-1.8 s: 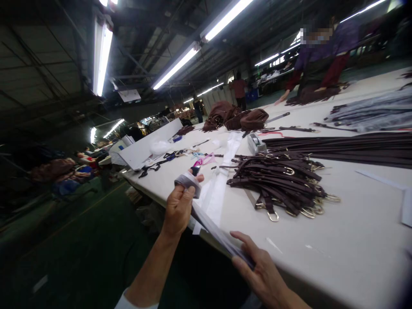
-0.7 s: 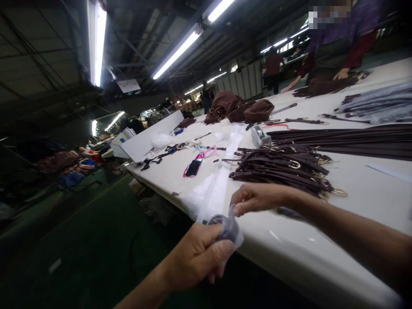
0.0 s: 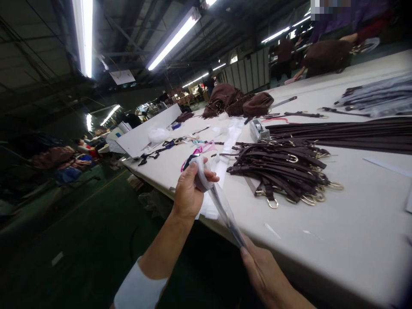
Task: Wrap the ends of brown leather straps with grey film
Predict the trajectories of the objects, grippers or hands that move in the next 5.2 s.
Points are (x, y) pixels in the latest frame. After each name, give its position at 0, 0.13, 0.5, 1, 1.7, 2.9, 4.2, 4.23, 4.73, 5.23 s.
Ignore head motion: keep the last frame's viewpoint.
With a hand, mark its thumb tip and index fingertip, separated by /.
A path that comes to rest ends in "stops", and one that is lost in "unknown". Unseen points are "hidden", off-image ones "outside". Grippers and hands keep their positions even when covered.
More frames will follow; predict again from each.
brown strap wrapped in grey film: (207, 185) (207, 182) (241, 206) (239, 207) (234, 222) (246, 205) (307, 230) (308, 230) (306, 229) (305, 226)
left hand: (193, 161)/(203, 160) (190, 161)/(201, 160) (245, 210)/(244, 218) (247, 229)/(242, 238) (224, 203)/(243, 217) (233, 193)/(252, 197) (307, 245)/(310, 244) (306, 245)/(310, 244) (308, 245)/(310, 244) (318, 248)/(311, 243)
right hand: (240, 246)/(229, 230) (244, 244)/(232, 231) (273, 211)/(250, 204) (254, 167)/(246, 170) (250, 188)/(243, 184) (262, 211)/(248, 206) (347, 254)/(324, 224) (351, 256)/(327, 222) (325, 243)/(319, 242) (336, 243)/(316, 237)

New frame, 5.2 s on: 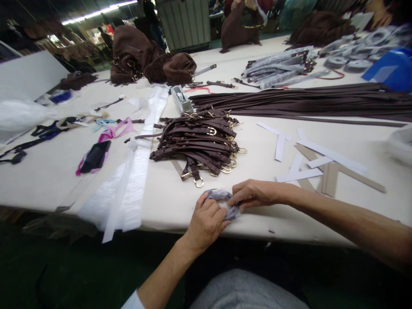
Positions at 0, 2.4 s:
right hand: (242, 211)/(230, 210) (258, 122)/(262, 122)

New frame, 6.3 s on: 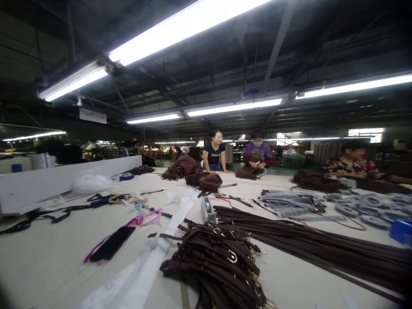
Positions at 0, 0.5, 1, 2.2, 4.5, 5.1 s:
brown strap wrapped in grey film: hidden hidden outside outside (172, 272) (174, 290)
white paper strip: hidden hidden outside outside (172, 282) (172, 306)

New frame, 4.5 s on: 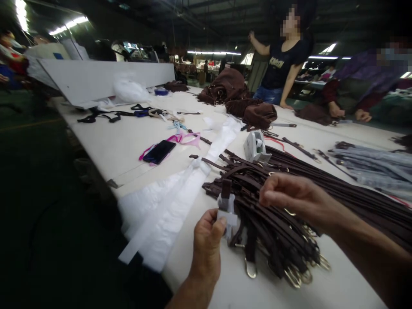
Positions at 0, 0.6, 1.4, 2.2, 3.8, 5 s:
brown strap wrapped in grey film: (226, 209) (247, 254) (250, 264) (253, 257) outside hidden
white paper strip: (227, 219) (245, 272) (249, 274) (251, 264) outside hidden
left hand: (226, 216)/(225, 213) (250, 268)/(245, 257) (250, 279)/(250, 265) (255, 275)/(251, 260) unknown

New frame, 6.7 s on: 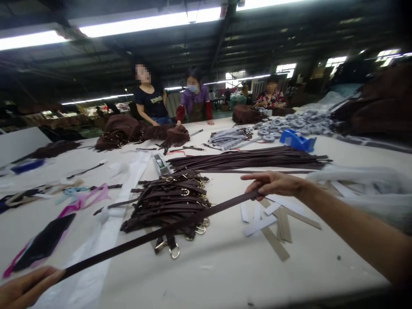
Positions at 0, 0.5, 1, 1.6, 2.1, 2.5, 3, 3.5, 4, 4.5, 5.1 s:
long brown leather strap: (238, 200) (237, 197) (206, 189) (214, 170) (205, 188) (194, 210) (170, 257) (187, 234) (173, 236) (155, 258) (151, 268)
short brown strap with gold buckle: hidden hidden hidden hidden (178, 171) (161, 236) (107, 303) (147, 263) outside (143, 288) outside
right hand: (263, 193)/(242, 179) (262, 182)/(252, 178) (204, 191)/(195, 183) (194, 225)/(189, 230) unknown

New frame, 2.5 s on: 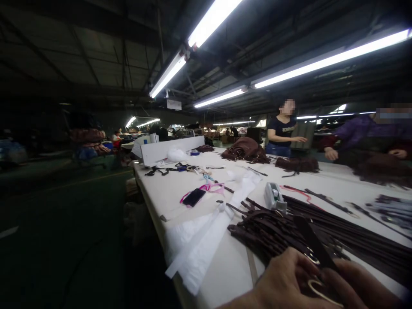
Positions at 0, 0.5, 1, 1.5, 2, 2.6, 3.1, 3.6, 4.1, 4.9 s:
short brown strap with gold buckle: (315, 289) (260, 291) (300, 302) outside outside outside (276, 293) outside outside outside
left hand: outside/(317, 274) (281, 288)/(269, 263) outside/(309, 291) (300, 290)/(306, 296) outside/(302, 293) (258, 274)/(264, 259) (294, 301)/(296, 300) outside/(322, 304) outside outside

